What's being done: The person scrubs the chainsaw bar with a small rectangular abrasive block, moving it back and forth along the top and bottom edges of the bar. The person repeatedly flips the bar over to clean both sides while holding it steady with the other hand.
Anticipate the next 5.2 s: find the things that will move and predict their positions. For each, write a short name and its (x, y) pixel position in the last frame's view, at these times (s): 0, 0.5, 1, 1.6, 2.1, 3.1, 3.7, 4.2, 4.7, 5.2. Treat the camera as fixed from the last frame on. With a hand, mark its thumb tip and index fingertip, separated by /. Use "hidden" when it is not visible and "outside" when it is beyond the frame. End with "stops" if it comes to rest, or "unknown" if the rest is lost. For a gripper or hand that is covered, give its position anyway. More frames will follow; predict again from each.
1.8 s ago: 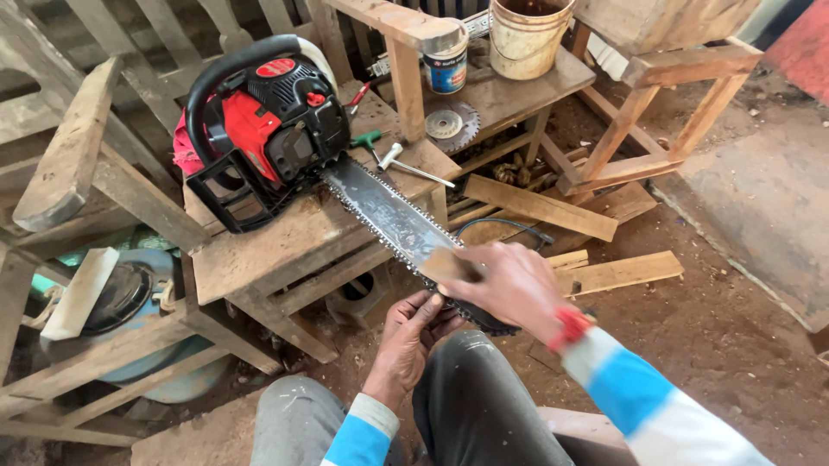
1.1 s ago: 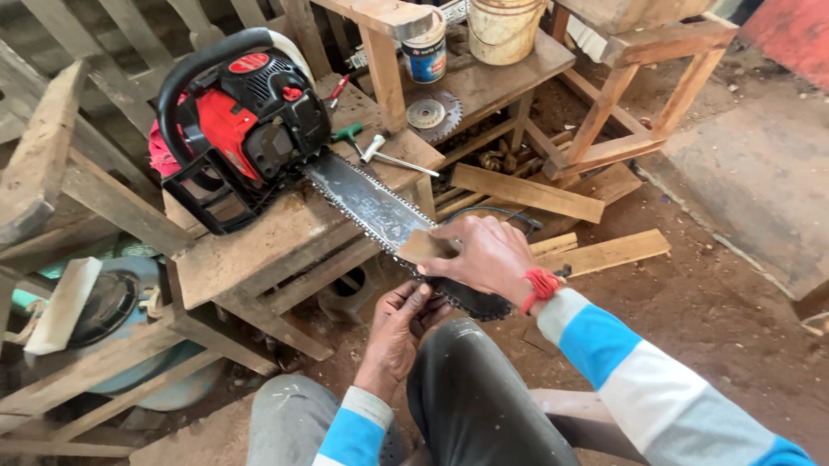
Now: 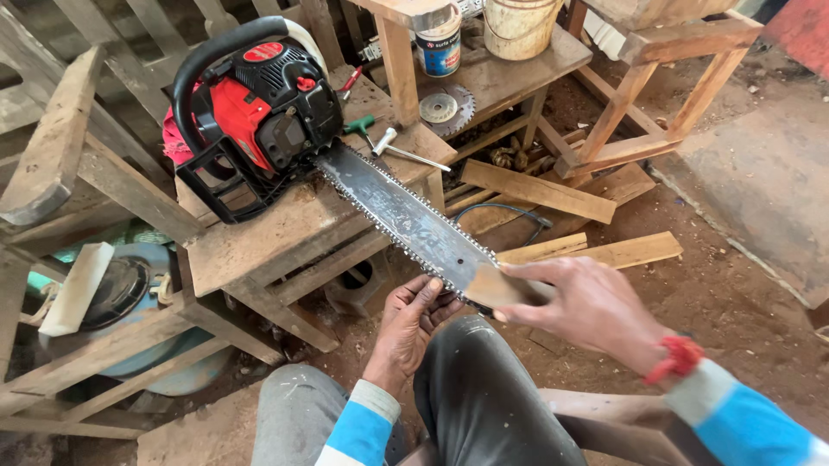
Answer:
brown rectangular abrasive block: (505, 289) (528, 306) (508, 292) (533, 303) (534, 301) (536, 302) (518, 293) (514, 287) (471, 262) (482, 272)
left hand: (435, 283)/(446, 278) (440, 284)/(453, 282) (440, 282)/(457, 284) (440, 281)/(459, 284) (474, 313)/(478, 295) (476, 315)/(480, 297) (476, 314)/(479, 297) (475, 314)/(477, 295) (469, 309)/(473, 291) (440, 285)/(454, 280)
right hand: (496, 317)/(504, 265) (521, 340)/(523, 279) (506, 322)/(509, 268) (525, 338)/(526, 278) (530, 338)/(525, 275) (530, 336)/(523, 278) (517, 322)/(513, 268) (512, 318)/(504, 260) (473, 288)/(471, 243) (483, 300)/(491, 255)

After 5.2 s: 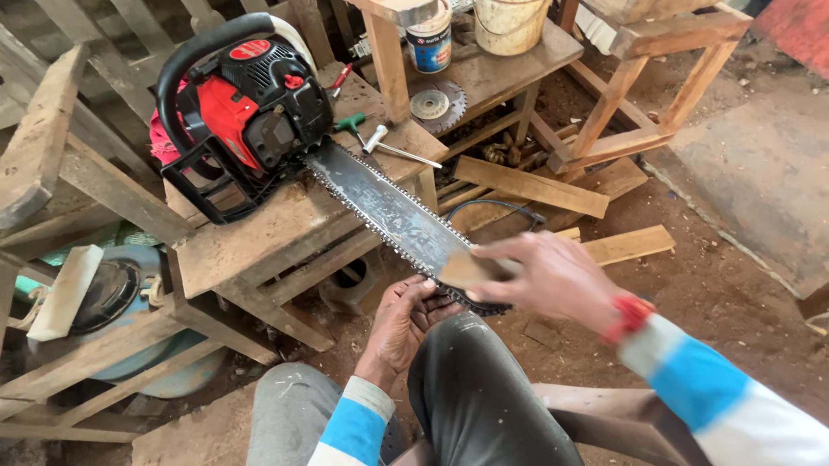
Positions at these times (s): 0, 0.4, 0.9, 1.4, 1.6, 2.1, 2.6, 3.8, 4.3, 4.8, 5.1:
brown rectangular abrasive block: (473, 271) (489, 279) (430, 242) (473, 273) (432, 244) (443, 251) (513, 242) (436, 251) (455, 277) (470, 287) (451, 269)
left hand: (431, 283)/(446, 278) (428, 283)/(443, 279) (417, 276)/(434, 275) (421, 277)/(436, 269) (425, 277)/(437, 271) (422, 280)/(435, 271) (388, 264)/(390, 251) (455, 276)/(437, 233) (459, 285)/(444, 243) (473, 302)/(456, 262) (468, 283)/(449, 244)
right hand: (474, 298)/(482, 253) (483, 307)/(490, 258) (427, 263)/(440, 225) (470, 300)/(481, 253) (427, 268)/(439, 231) (439, 275)/(453, 235) (508, 265)/(517, 227) (505, 219)/(481, 260) (513, 213)/(486, 261) (517, 208)/(489, 258) (518, 208)/(488, 258)

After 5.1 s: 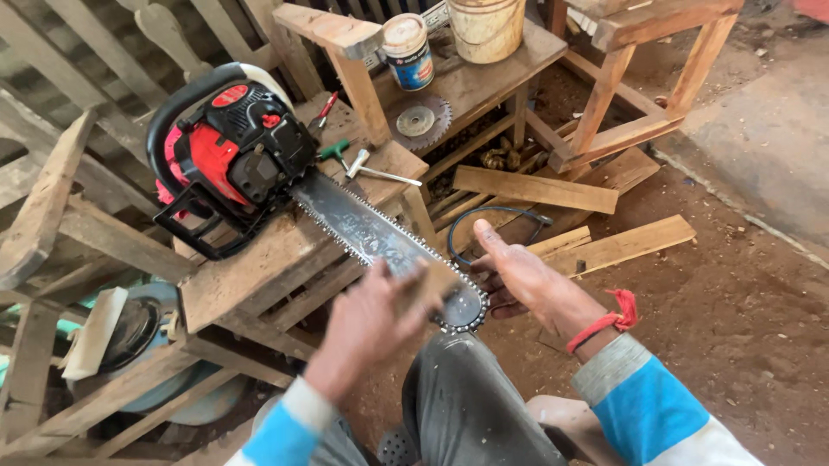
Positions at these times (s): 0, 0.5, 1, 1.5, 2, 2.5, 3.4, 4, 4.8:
brown rectangular abrasive block: (425, 287) (441, 295) (441, 300) (441, 297) (421, 282) (404, 265) (425, 275) (420, 284) (379, 287)
left hand: (440, 300)/(424, 262) (446, 308)/(427, 267) (446, 320)/(428, 281) (446, 311)/(429, 271) (428, 292)/(409, 258) (424, 279)/(406, 245) (438, 292)/(423, 253) (435, 298)/(414, 259) (355, 255)/(397, 268)

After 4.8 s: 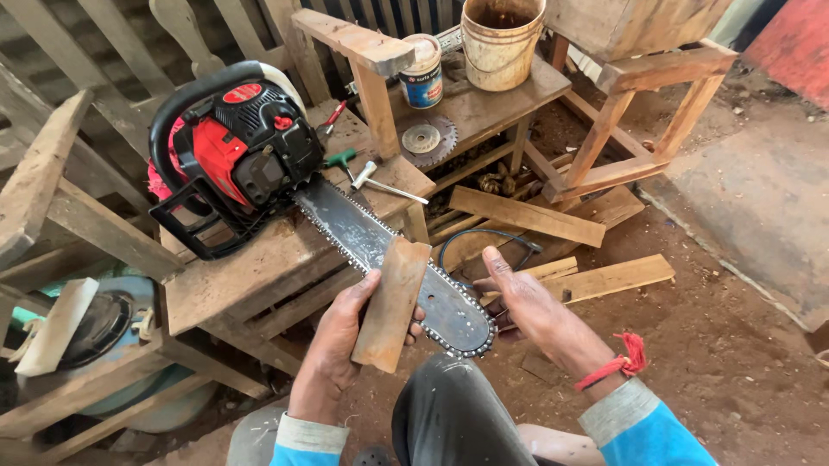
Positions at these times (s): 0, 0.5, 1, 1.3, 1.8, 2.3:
brown rectangular abrasive block: (391, 304) (388, 302) (415, 291) (418, 292) (420, 298) (421, 298)
left hand: (370, 269)/(409, 286) (362, 270)/(403, 288) (424, 309)/(411, 275) (425, 313)/(413, 279) stops

